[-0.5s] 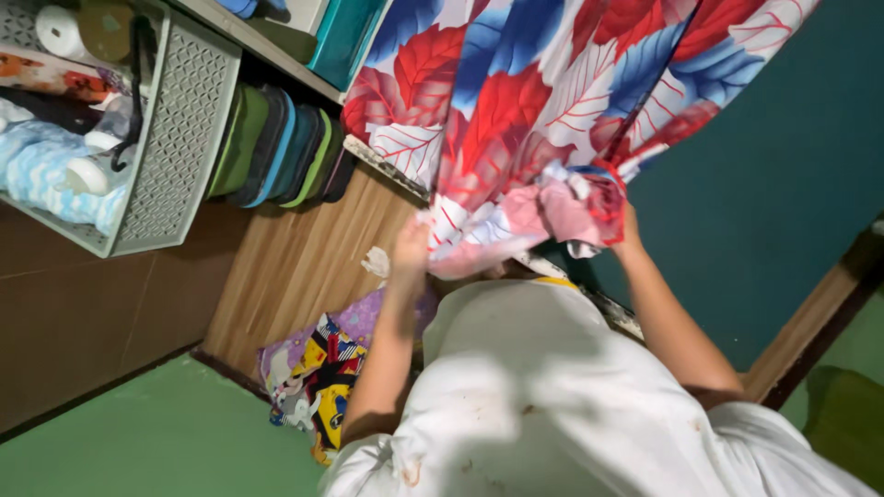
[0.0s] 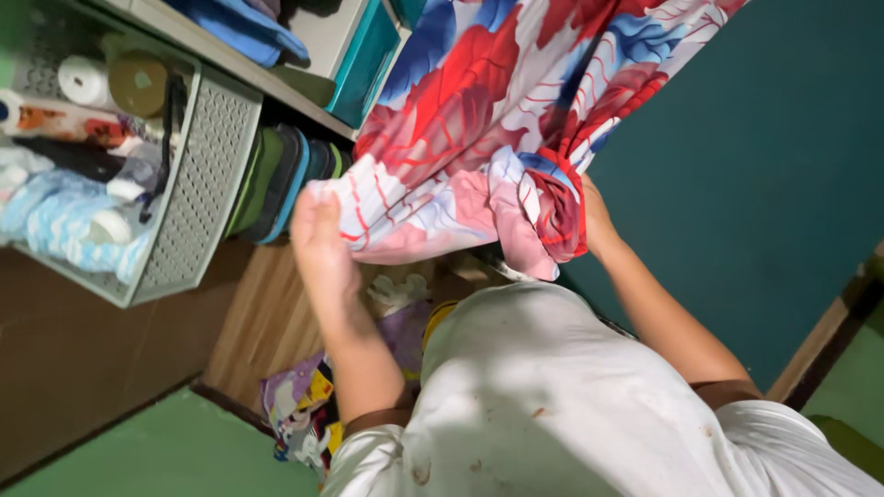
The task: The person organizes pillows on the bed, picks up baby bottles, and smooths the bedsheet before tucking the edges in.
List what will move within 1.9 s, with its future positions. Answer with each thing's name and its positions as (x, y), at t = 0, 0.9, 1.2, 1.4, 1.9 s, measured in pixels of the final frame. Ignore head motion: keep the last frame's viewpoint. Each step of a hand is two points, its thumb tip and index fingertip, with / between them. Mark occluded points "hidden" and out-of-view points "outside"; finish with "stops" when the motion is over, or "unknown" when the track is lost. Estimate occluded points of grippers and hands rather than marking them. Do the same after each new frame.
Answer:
red, white and blue leaf-print bedsheet: (514, 117) (326, 31) (361, 45) (396, 54) (441, 65)
left hand: (327, 193)/(339, 184) (260, 101)/(273, 91) (308, 135)/(315, 136) (329, 154)/(327, 154) (376, 170)/(370, 145)
right hand: (560, 179)/(551, 165) (274, 92)/(242, 41) (334, 120)/(327, 101) (377, 138)/(380, 135) (400, 181)/(407, 161)

